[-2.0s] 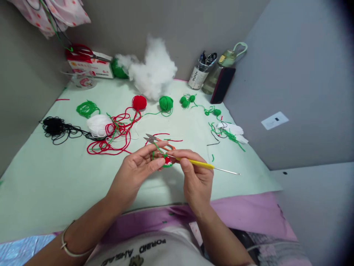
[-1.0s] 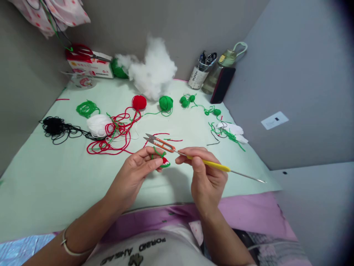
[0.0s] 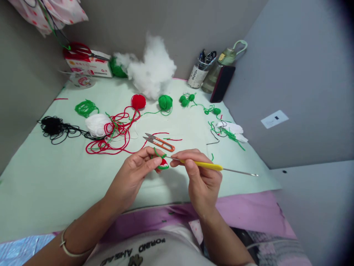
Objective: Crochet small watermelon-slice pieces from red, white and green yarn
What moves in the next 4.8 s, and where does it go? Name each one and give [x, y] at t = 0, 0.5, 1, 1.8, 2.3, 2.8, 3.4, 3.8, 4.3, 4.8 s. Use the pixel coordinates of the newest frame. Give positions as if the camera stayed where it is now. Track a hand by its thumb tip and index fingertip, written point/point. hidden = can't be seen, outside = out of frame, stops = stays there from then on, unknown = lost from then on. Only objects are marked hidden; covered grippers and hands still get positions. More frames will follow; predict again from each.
yellow-handled crochet hook: [207, 166] [176, 191] [196, 162] [182, 182] [188, 194] [207, 159] [200, 162] [202, 156] [202, 153] [202, 159]
left hand: [166, 156]/[165, 156] [170, 160]/[165, 139] [168, 160]/[170, 145] [169, 160]/[166, 141] [171, 160]/[163, 137] [160, 157]/[164, 143] [168, 159]/[164, 139] [159, 150]/[159, 136] [135, 148]/[145, 147] [168, 159]/[161, 135]
right hand: [187, 160]/[178, 159] [167, 170]/[157, 162] [179, 157]/[171, 156] [167, 167]/[160, 157] [170, 170]/[167, 165] [192, 155]/[184, 155] [180, 158]/[173, 157] [187, 154]/[178, 153] [190, 151]/[182, 155] [182, 156]/[174, 157]

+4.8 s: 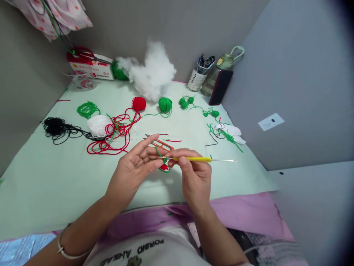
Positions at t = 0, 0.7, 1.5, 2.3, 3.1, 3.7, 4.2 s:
yellow-handled crochet hook: [198, 159] [190, 186] [204, 160] [201, 161] [198, 183] [195, 181] [203, 160]
crocheted watermelon slice: [164, 167] [165, 168] [155, 172] [169, 171] [165, 172] [162, 169] [157, 171]
left hand: [166, 158]/[160, 136] [167, 159]/[153, 132] [160, 161]/[164, 138] [169, 165]/[160, 157] [170, 161]/[159, 137] [166, 158]/[157, 137] [163, 159]/[160, 135]
right hand: [180, 156]/[172, 157] [169, 169]/[162, 159] [189, 158]/[181, 159] [183, 158]/[175, 157] [174, 168]/[167, 162] [174, 167]/[169, 161] [185, 157]/[179, 159]

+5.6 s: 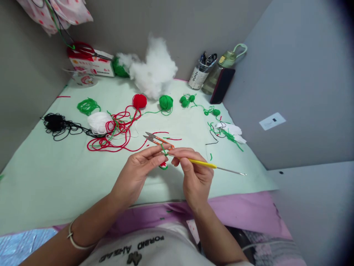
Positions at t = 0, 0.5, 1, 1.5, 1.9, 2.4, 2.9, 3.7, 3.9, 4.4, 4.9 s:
yellow-handled crochet hook: [202, 163] [198, 177] [201, 171] [181, 194] [204, 168] [201, 165] [204, 100] [167, 123] [170, 124] [202, 107] [160, 129]
crocheted watermelon slice: [163, 164] [161, 168] [163, 162] [162, 170] [159, 167] [166, 165] [168, 144] [174, 133] [176, 130] [179, 125] [184, 122]
loose red yarn: [118, 132] [118, 132] [118, 132] [118, 132] [118, 132] [118, 132] [118, 132] [118, 132] [118, 132] [118, 132] [125, 126]
left hand: [168, 155]/[169, 146] [171, 156]/[172, 146] [165, 150]/[168, 151] [168, 152]/[162, 155] [164, 149]/[160, 151] [172, 150]/[170, 150] [171, 139]/[167, 135] [157, 144]/[156, 147] [154, 148]/[152, 149] [139, 121]/[142, 123] [148, 136]/[145, 138]
right hand: [182, 156]/[174, 157] [174, 163]/[166, 159] [179, 161]/[170, 158] [166, 170]/[161, 164] [184, 161]/[175, 159] [176, 158]/[167, 157] [195, 105]/[185, 103] [157, 125]/[162, 139] [156, 128]/[167, 142] [190, 107]/[190, 119] [162, 132]/[160, 133]

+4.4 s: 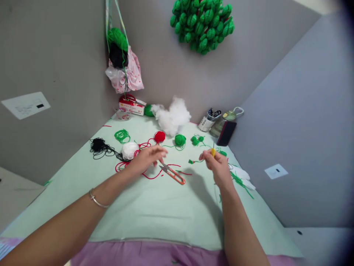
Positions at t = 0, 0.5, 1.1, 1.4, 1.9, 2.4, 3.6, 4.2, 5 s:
yellow-handled crochet hook: [213, 151] [176, 162] [196, 161] [203, 158] [194, 171] [185, 164] [185, 164] [187, 163] [197, 158]
loose red yarn: [145, 158] [149, 155] [156, 149] [153, 150] [154, 152] [152, 153] [158, 159] [153, 151] [153, 152]
left hand: [167, 155]/[166, 156] [169, 168]/[166, 168] [161, 144]/[158, 129] [157, 141]/[155, 148] [174, 168]/[176, 155] [174, 167]/[173, 167] [165, 158]/[165, 149] [171, 165]/[169, 165] [169, 161]/[165, 164]
right hand: [204, 151]/[203, 158] [177, 165]/[175, 165] [185, 165]/[180, 166] [188, 160]/[184, 159] [175, 173]/[173, 174] [170, 169]/[170, 171] [172, 167]/[173, 170] [176, 167]/[175, 169] [189, 155]/[184, 158]

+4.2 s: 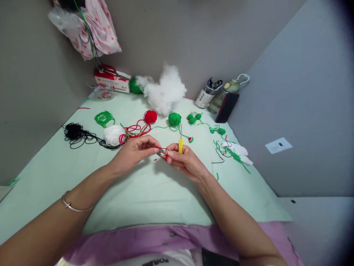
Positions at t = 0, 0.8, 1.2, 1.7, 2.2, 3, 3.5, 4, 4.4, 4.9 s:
yellow-handled crochet hook: [180, 146] [194, 138] [168, 158] [174, 151] [186, 141] [175, 148] [176, 149] [180, 147] [157, 153] [238, 131]
orange thread snips: [163, 154] [163, 154] [159, 156] [166, 149] [173, 147] [162, 148] [162, 151] [169, 174] stops
loose red yarn: [141, 134] [141, 135] [144, 139] [144, 138] [145, 138] [141, 132] [138, 131] [144, 143] [146, 143] [139, 138]
left hand: [161, 150]/[159, 149] [158, 144]/[154, 149] [154, 139]/[149, 141] [153, 137]/[148, 142] [150, 137]/[146, 136] [157, 140]/[153, 132] [161, 147]/[158, 136] [145, 133]/[141, 127] [147, 134]/[142, 130] [150, 135]/[143, 136]
right hand: [167, 152]/[167, 154] [184, 135]/[177, 139] [169, 162]/[167, 159] [177, 157]/[172, 161] [176, 144]/[180, 152] [163, 149]/[160, 157] [163, 149]/[160, 159] [170, 149]/[171, 151] [156, 155]/[153, 156] [226, 128]/[223, 132]

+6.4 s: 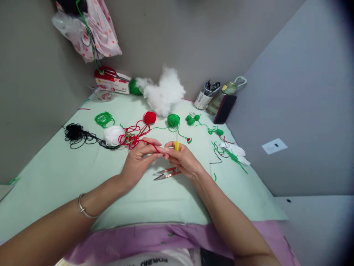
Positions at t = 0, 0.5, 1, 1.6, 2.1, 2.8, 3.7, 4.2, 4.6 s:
yellow-handled crochet hook: [177, 146] [178, 145] [175, 149] [177, 147] [182, 145] [180, 146] [192, 155] [181, 169] [195, 145]
left hand: [163, 153]/[165, 153] [162, 148]/[161, 148] [165, 153]/[164, 154] [162, 144]/[163, 154] [166, 152]/[163, 154] [166, 152]/[164, 154] [161, 145]/[158, 149] [165, 148]/[163, 154] [167, 149]/[166, 153]
right hand: [163, 148]/[167, 150] [164, 147]/[165, 148] [159, 152]/[161, 153] [161, 152]/[162, 155] [164, 147]/[167, 149] [163, 147]/[167, 149] [171, 151]/[169, 153] [169, 155]/[163, 151] [178, 144]/[174, 150]

